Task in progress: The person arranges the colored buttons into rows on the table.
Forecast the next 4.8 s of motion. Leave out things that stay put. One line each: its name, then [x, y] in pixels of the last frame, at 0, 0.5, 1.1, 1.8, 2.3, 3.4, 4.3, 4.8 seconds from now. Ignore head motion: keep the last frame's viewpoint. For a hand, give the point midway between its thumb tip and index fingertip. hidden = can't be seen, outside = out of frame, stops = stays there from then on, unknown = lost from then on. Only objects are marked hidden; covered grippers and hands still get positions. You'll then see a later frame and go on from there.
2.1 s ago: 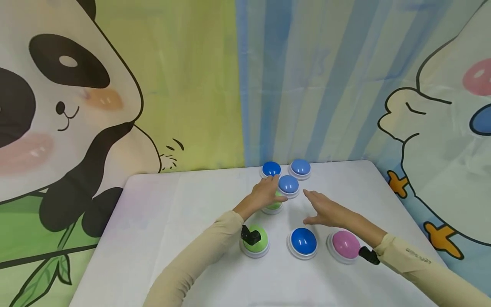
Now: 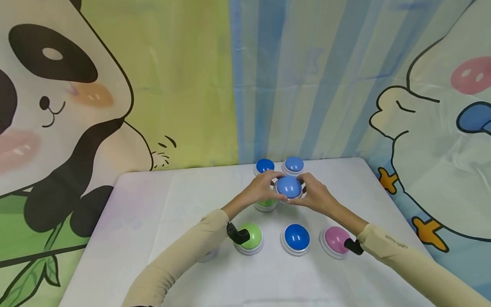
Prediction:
light blue dome button: [288, 188] [280, 216] [268, 224] [256, 230] [251, 258] [198, 286] [194, 289] [193, 290]
left hand: [286, 188] [276, 216] [264, 225] [252, 235] [247, 262] [195, 290] stops
right hand: [290, 192] [281, 221] [268, 229] [256, 237] [250, 264] [200, 293] [197, 296] [196, 296]

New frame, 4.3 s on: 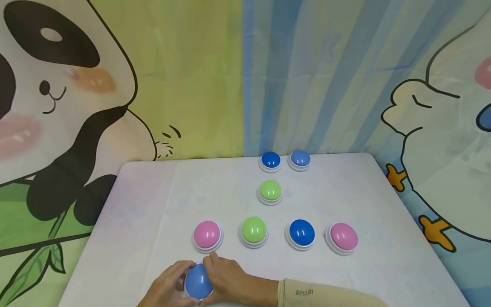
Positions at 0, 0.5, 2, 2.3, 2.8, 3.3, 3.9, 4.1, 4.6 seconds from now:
dark blue dome button: [270, 161] [270, 161] [270, 161] [270, 163] [271, 162] [271, 163] [267, 163] [267, 166] [264, 188]
left hand: [197, 286] [199, 285] [254, 169] [261, 160] [266, 163] [266, 163] [263, 163] [262, 167] [258, 189]
right hand: [201, 289] [201, 289] [270, 168] [271, 162] [272, 164] [271, 164] [268, 165] [267, 169] [265, 192]

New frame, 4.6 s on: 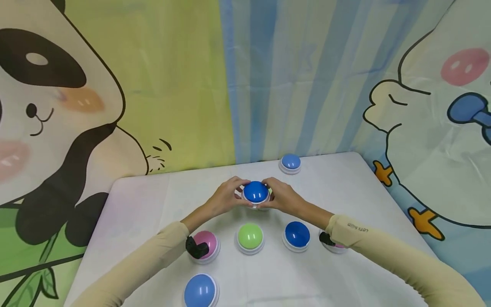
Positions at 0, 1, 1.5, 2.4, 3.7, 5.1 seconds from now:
dark blue dome button: [255, 193] [252, 213] [253, 236] [255, 276] [257, 281] [257, 281]
left hand: [250, 194] [246, 215] [248, 241] [251, 281] [253, 284] [245, 278]
right hand: [257, 196] [254, 217] [254, 243] [253, 283] [254, 288] [263, 271]

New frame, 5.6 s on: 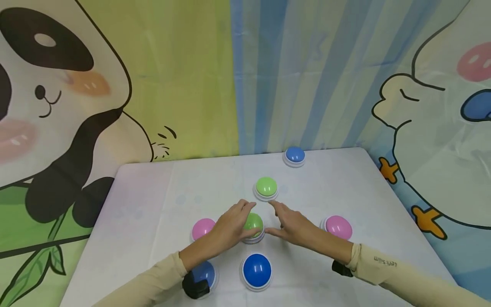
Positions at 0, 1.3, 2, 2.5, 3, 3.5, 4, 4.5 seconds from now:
green dome button: [266, 188] [278, 185] [294, 188] [304, 203] [308, 218] [310, 230] [317, 260] [317, 264]
left hand: [257, 218] [277, 188] [293, 191] [302, 206] [307, 221] [308, 233] [315, 261] [317, 267]
right hand: [264, 218] [279, 189] [295, 192] [305, 208] [311, 224] [312, 237] [317, 264] [315, 270]

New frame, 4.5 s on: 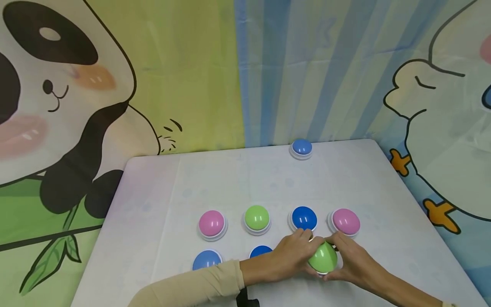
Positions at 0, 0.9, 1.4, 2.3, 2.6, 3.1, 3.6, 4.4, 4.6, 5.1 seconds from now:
light blue dome button: [302, 148] [302, 148] [302, 148] [302, 148] [302, 148] [302, 147] [300, 147] [295, 156] [295, 168] [314, 180]
left hand: [322, 260] [319, 269] [316, 269] [303, 176] [286, 151] [294, 148] [292, 148] [287, 159] [287, 171] [305, 185]
right hand: [321, 264] [315, 270] [315, 270] [307, 178] [308, 151] [305, 150] [301, 150] [296, 160] [297, 172] [315, 186]

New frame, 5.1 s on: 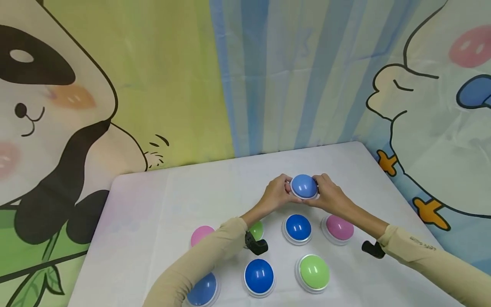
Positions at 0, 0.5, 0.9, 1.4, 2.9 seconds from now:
light blue dome button: [304, 187] [329, 193] [340, 201] [358, 234] [366, 274]
left hand: [296, 192] [322, 197] [332, 206] [351, 240] [356, 279]
right hand: [306, 192] [332, 199] [343, 208] [363, 242] [364, 281]

